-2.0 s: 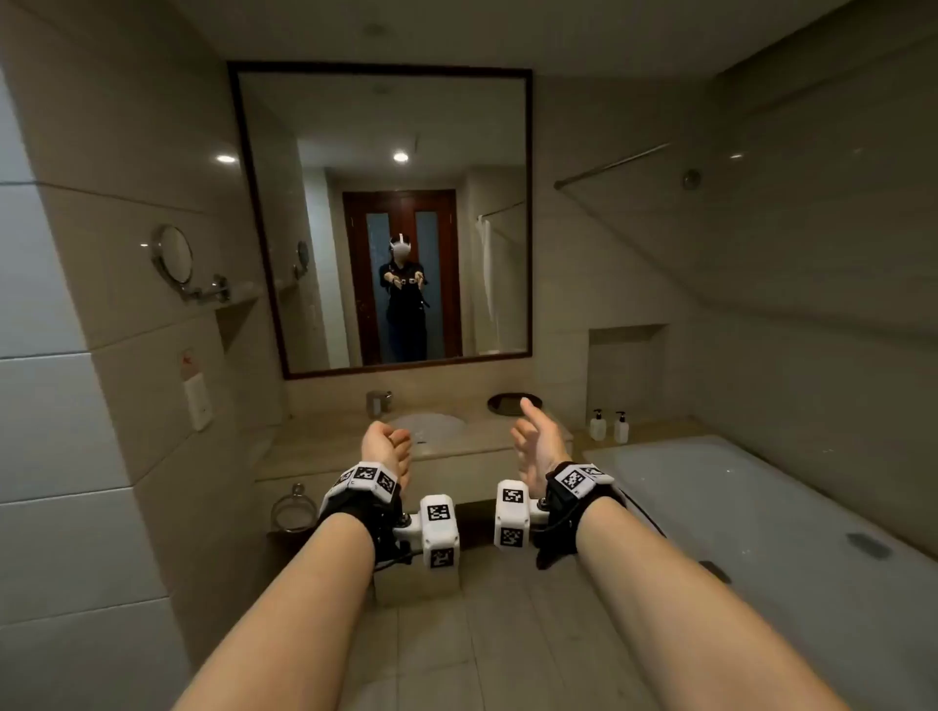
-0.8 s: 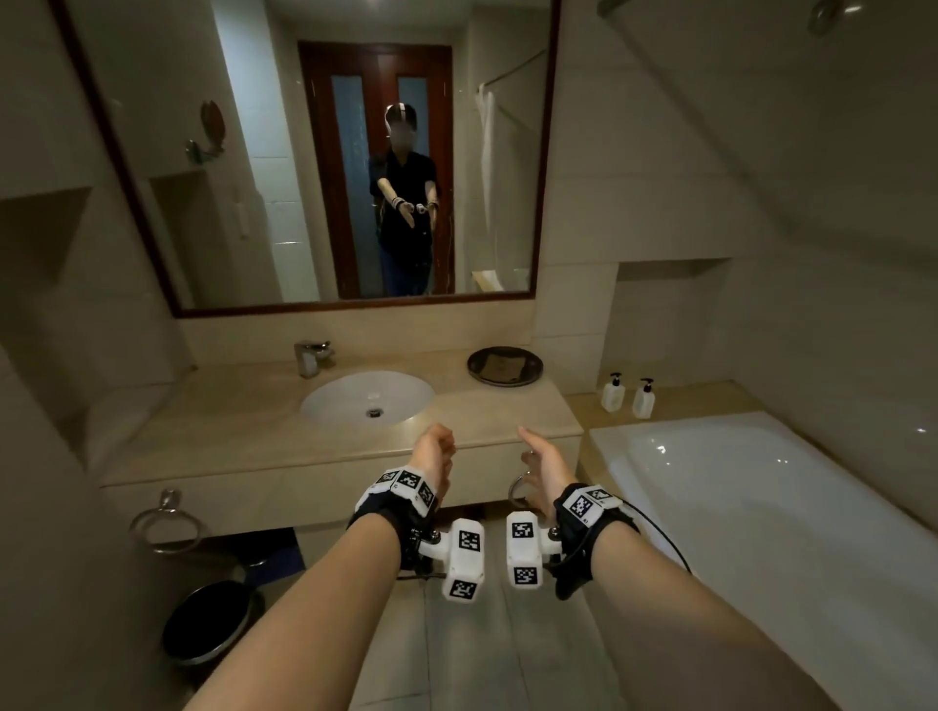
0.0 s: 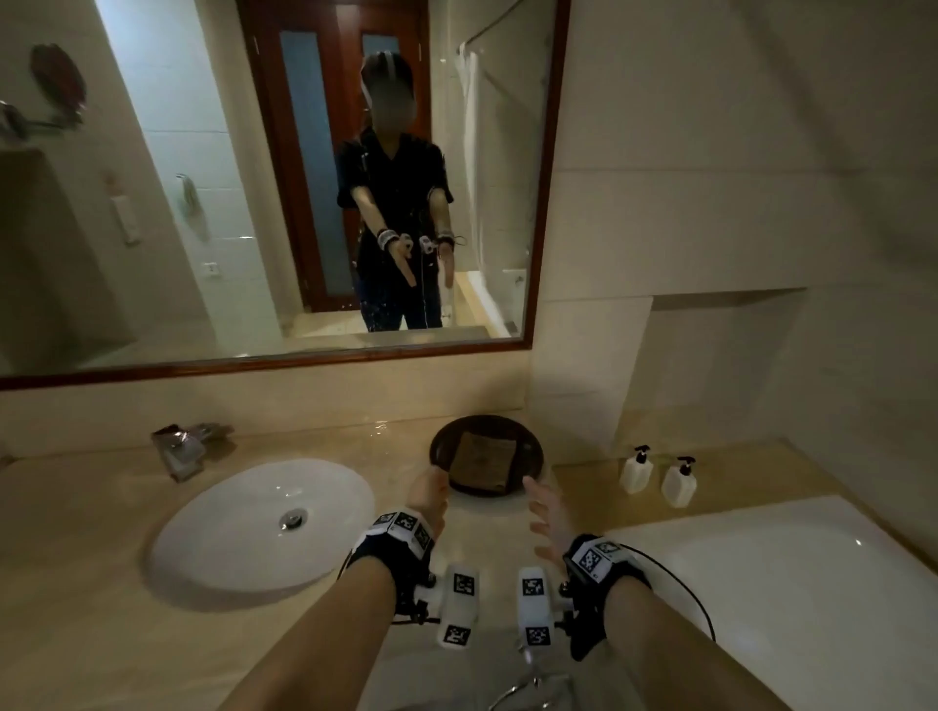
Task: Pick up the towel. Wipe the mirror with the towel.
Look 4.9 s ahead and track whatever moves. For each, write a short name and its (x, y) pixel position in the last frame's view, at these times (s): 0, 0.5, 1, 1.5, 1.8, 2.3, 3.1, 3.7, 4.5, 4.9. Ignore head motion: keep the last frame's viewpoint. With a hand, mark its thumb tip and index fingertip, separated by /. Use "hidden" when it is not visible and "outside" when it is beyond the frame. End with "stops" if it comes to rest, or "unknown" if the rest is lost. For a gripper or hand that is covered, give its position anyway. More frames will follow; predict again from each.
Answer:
brown towel: (482, 460) (482, 460) (486, 459) (487, 453) (487, 396) (495, 275) (531, 61) (518, 90) (497, 187) (495, 113)
left hand: (446, 475)/(451, 480) (472, 426)/(478, 425) (478, 434)/(453, 442) (477, 439)/(472, 439) (470, 397)/(468, 387) (473, 255)/(474, 251) (522, 69)/(516, 36) (532, 128)/(539, 88) (508, 225)/(516, 191) (515, 140)/(513, 99)
right hand: (520, 475)/(528, 487) (529, 432)/(527, 445) (506, 444)/(512, 448) (500, 439)/(505, 435) (506, 384)/(508, 379) (515, 258)/(519, 253) (549, 49)/(556, 44) (572, 20)/(563, 58) (563, 68)/(558, 98) (561, 69)/(556, 95)

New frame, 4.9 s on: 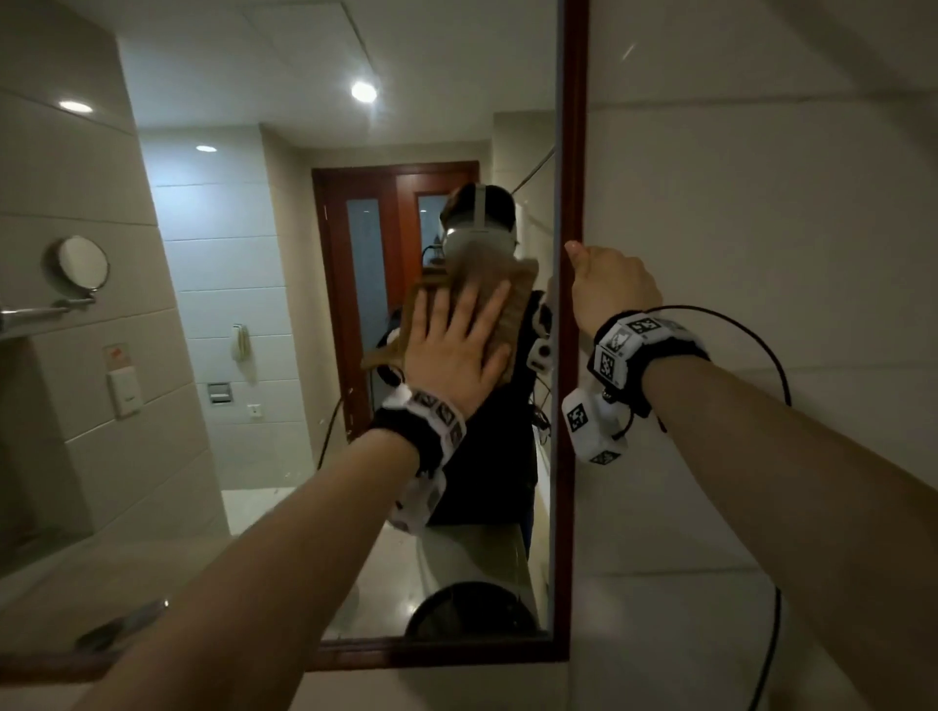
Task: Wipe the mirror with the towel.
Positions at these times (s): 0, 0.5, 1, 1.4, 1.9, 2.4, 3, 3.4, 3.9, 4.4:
brown towel: (466, 312) (486, 504) (490, 354) (472, 406) (459, 438) (454, 284) (446, 409) (436, 386) (395, 291) (394, 467)
left hand: (506, 347)/(499, 286) (491, 576)/(513, 519) (527, 403)/(526, 345) (496, 456)/(500, 401) (490, 486)/(489, 428) (499, 322)/(474, 261) (489, 448)/(469, 390) (480, 431)/(465, 373) (446, 328)/(419, 268) (445, 502)/(412, 445)
right hand: (576, 242)/(575, 274) (576, 241)/(575, 273) (575, 240)/(575, 279) (572, 241)/(580, 284) (572, 241)/(580, 287) (574, 245)/(585, 283) (567, 297)/(587, 329) (569, 315)/(584, 344) stops

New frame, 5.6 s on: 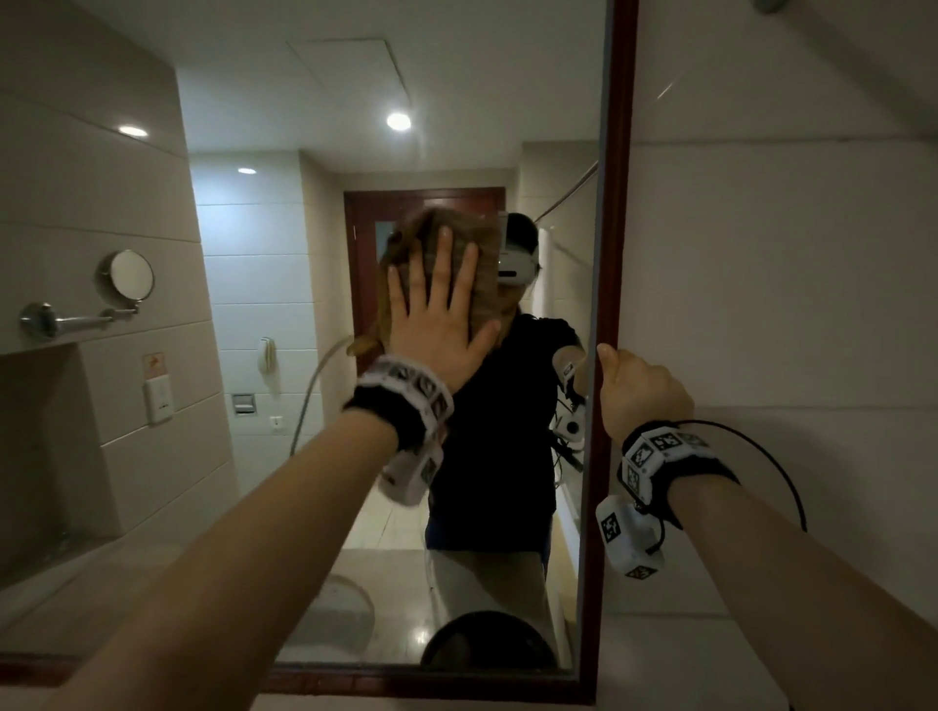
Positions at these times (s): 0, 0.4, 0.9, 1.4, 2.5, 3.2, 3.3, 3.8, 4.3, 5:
brown towel: (440, 271) (447, 385) (453, 251) (461, 230) (417, 36) (475, 33) (488, 72) (377, 68) (547, 143) (360, 80)
left hand: (498, 322)/(468, 252) (489, 442)/(477, 376) (496, 315)/(482, 240) (501, 293)/(497, 220) (478, 107)/(459, 11) (528, 80)/outside (537, 133)/(536, 56) (439, 108)/(413, 34) (589, 203)/(593, 131) (429, 100)/(379, 35)
right hand: (606, 346)/(617, 375) (605, 342)/(614, 369) (606, 344)/(614, 367) (610, 293)/(627, 337) (609, 176)/(628, 227) stops

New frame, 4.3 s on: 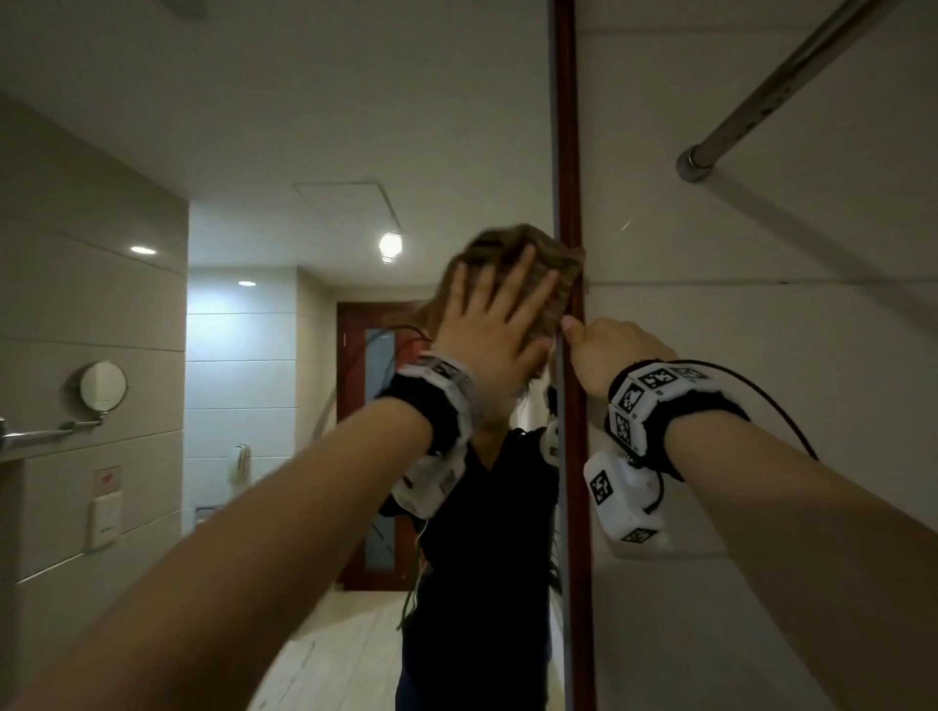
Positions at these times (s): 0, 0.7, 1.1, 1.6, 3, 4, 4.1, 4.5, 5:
brown towel: (506, 284) (329, 230) (510, 199) (506, 359) outside outside (370, 609) outside outside
left hand: (549, 339)/(549, 274) (394, 246)/(350, 194) (557, 231)/(549, 169) (550, 410)/(548, 348) outside outside (390, 678)/(411, 617) outside outside
right hand: (567, 315)/(590, 364) (566, 313)/(590, 367) (569, 314)/(589, 361) (577, 344)/(590, 389) outside outside outside outside outside

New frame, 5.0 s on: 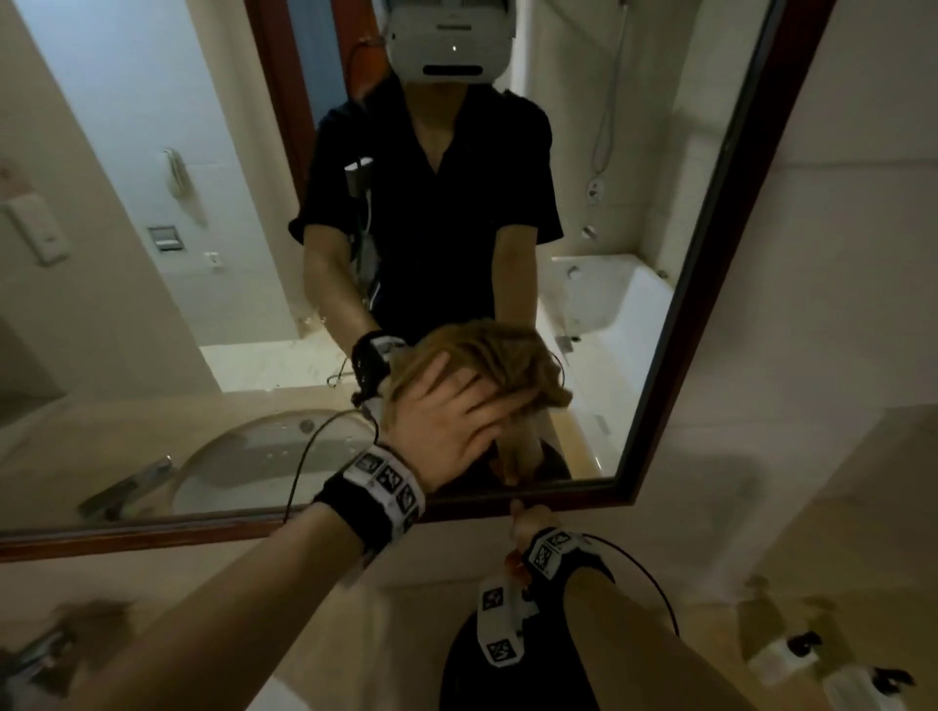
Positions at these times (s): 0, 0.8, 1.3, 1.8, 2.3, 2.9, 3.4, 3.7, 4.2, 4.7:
brown towel: (476, 371) (450, 357) (467, 155) (478, 319) (445, 160) (399, 383) (396, 149) (406, 376) (371, 135) (418, 396)
left hand: (494, 422)/(522, 385) (472, 421)/(493, 372) (521, 233)/(544, 147) (497, 384)/(524, 330) (506, 240)/(520, 148) (428, 438)/(446, 388) (466, 230)/(461, 135) (449, 438)/(448, 371) (450, 212)/(434, 110) (462, 461)/(459, 401)
right hand: (513, 504)/(514, 518) (727, 196)/(734, 264) (751, 166)/(754, 222) (750, 164)/(753, 233) (752, 167)/(748, 224) (754, 169)/(758, 216) (756, 163)/(742, 233) (755, 162)/(740, 225) (755, 159)/(739, 221) (757, 162)/(741, 212)

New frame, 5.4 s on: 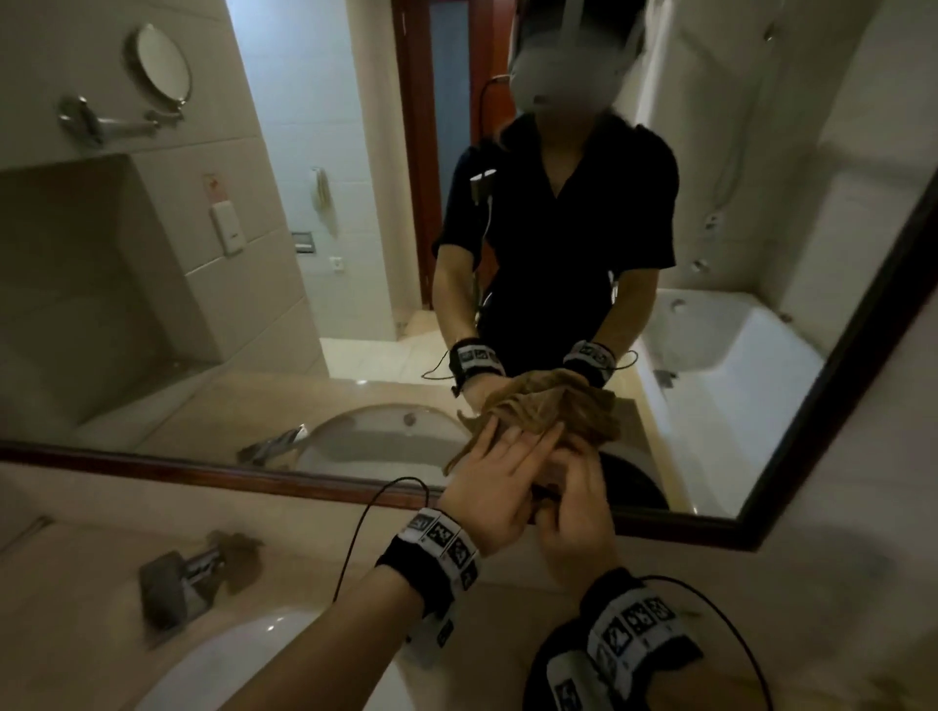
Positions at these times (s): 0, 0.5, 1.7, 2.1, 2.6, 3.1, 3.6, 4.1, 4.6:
brown towel: (539, 415) (535, 447) (434, 501) (423, 504) (461, 388) (424, 392) (410, 468) (479, 411) (441, 504)
left hand: (535, 498)/(553, 422) (414, 587)/(423, 511) (374, 553)/(390, 555) (434, 549)/(416, 494) (472, 430)/(469, 380) (447, 428)/(431, 380) (419, 516)/(430, 473) (486, 462)/(513, 423) (420, 513)/(447, 505)
right hand: (544, 502)/(539, 455) (503, 507)/(515, 466) (420, 556)/(412, 489) (458, 531)/(450, 526) (499, 505)/(473, 527) (495, 504)/(468, 529) (497, 506)/(470, 529) stops

